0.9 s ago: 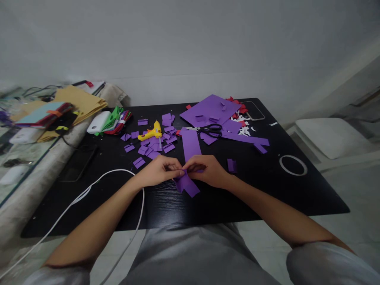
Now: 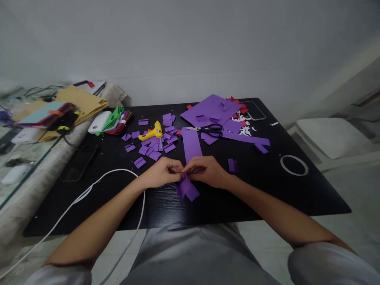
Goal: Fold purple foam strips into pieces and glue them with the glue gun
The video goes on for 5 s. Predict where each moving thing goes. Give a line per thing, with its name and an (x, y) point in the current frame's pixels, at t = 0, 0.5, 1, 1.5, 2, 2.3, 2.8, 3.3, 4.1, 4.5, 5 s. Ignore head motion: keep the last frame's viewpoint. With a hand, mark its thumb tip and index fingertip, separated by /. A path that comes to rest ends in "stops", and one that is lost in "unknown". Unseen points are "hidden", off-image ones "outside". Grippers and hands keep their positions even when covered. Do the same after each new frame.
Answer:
creased purple foam strip: (187, 186) (188, 187) (187, 186) (187, 171) (187, 170) (186, 167) (187, 162) (184, 159) stops
left hand: (184, 177)/(181, 179) (185, 177)/(182, 180) (184, 175)/(181, 178) (179, 174)/(187, 165) (181, 168)/(181, 166) (185, 167)/(179, 165) (186, 164)/(182, 156) (174, 161)/(182, 162) (186, 160)/(179, 163) (187, 161)/(177, 167) (188, 163)/(183, 165)
right hand: (185, 179)/(183, 173) (185, 180)/(184, 174) (186, 179)/(185, 173) (192, 168)/(191, 163) (191, 169)/(190, 166) (188, 167)/(192, 164) (188, 165)/(191, 157) (190, 156)/(189, 161) (188, 161)/(190, 162) (187, 162)/(188, 165) (186, 163)/(187, 167)

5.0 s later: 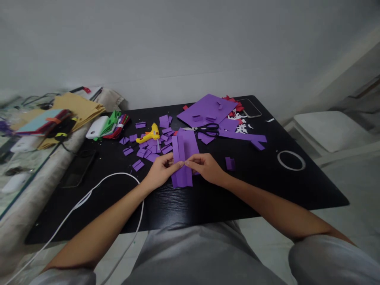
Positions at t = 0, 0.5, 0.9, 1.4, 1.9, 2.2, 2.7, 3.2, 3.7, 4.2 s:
creased purple foam strip: (180, 161) (176, 159) (182, 160) (185, 160) (187, 159) (186, 160) (188, 158) (185, 162) (180, 163) (178, 163)
right hand: (183, 163)/(185, 167) (185, 160)/(187, 162) (184, 162)/(187, 162) (183, 163)/(188, 166) (184, 161)/(187, 164) (183, 163)/(185, 165) (185, 158)/(193, 163) (182, 165)/(188, 167) stops

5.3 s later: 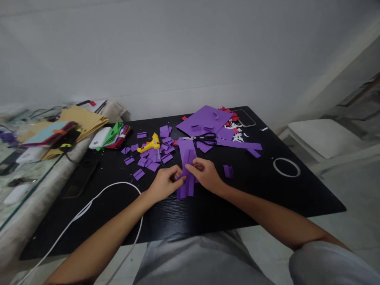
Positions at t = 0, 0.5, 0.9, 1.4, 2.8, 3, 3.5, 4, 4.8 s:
left hand: (184, 177)/(179, 180) (185, 177)/(181, 179) (183, 174)/(184, 173) (182, 174)/(186, 171) (182, 170)/(184, 168) (181, 170)/(184, 170) (181, 171)/(184, 170) (181, 172)/(185, 171) (184, 169)/(182, 166)
right hand: (186, 165)/(193, 171) (188, 165)/(190, 169) (190, 170)/(189, 169) (189, 170)/(187, 165) (185, 170)/(186, 167) (186, 170)/(186, 167) (185, 170)/(186, 168) (184, 168)/(185, 166) (187, 169)/(183, 169)

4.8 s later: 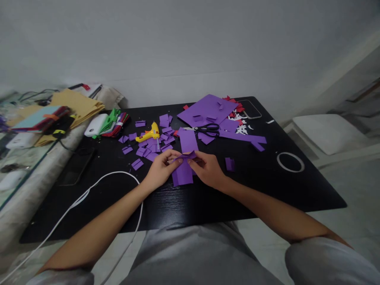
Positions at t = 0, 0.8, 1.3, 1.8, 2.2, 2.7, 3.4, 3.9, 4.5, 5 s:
creased purple foam strip: (183, 165) (182, 167) (183, 167) (184, 168) (183, 169) (182, 170) (188, 170) (189, 168) (188, 172) (188, 172)
left hand: (184, 160)/(183, 157) (183, 161)/(182, 158) (183, 162)/(182, 158) (185, 162)/(180, 162) (185, 163)/(182, 161) (184, 164)/(182, 160) (184, 166)/(183, 158) (186, 164)/(183, 155) (176, 161)/(185, 150) (172, 160)/(178, 155)

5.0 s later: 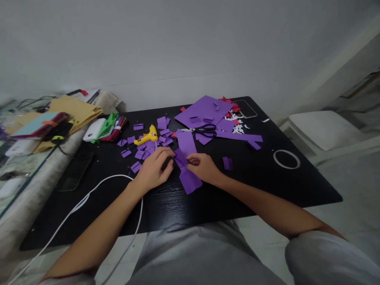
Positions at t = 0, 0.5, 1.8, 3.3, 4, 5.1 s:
creased purple foam strip: (186, 173) (185, 170) (187, 165) (186, 167) (186, 162) (185, 163)
left hand: (170, 162)/(176, 157) (173, 166)/(179, 166) (181, 164)/(179, 160) (179, 165)/(178, 162) (180, 161)/(177, 158) (180, 161)/(178, 158)
right hand: (187, 166)/(183, 163) (183, 166)/(181, 163) (184, 163)/(185, 158) (183, 163)/(184, 157) (184, 159)/(193, 147) (185, 161)/(184, 163)

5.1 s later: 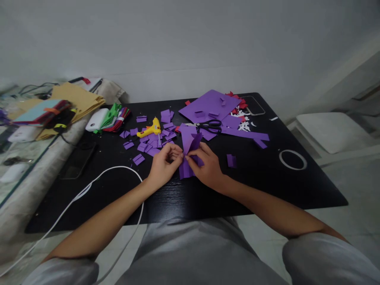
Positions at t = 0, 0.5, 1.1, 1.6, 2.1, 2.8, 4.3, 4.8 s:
right hand: (188, 156)/(187, 158) (188, 157)/(185, 158) (188, 158)/(184, 157) (186, 158)/(194, 142) (187, 156)/(187, 152) stops

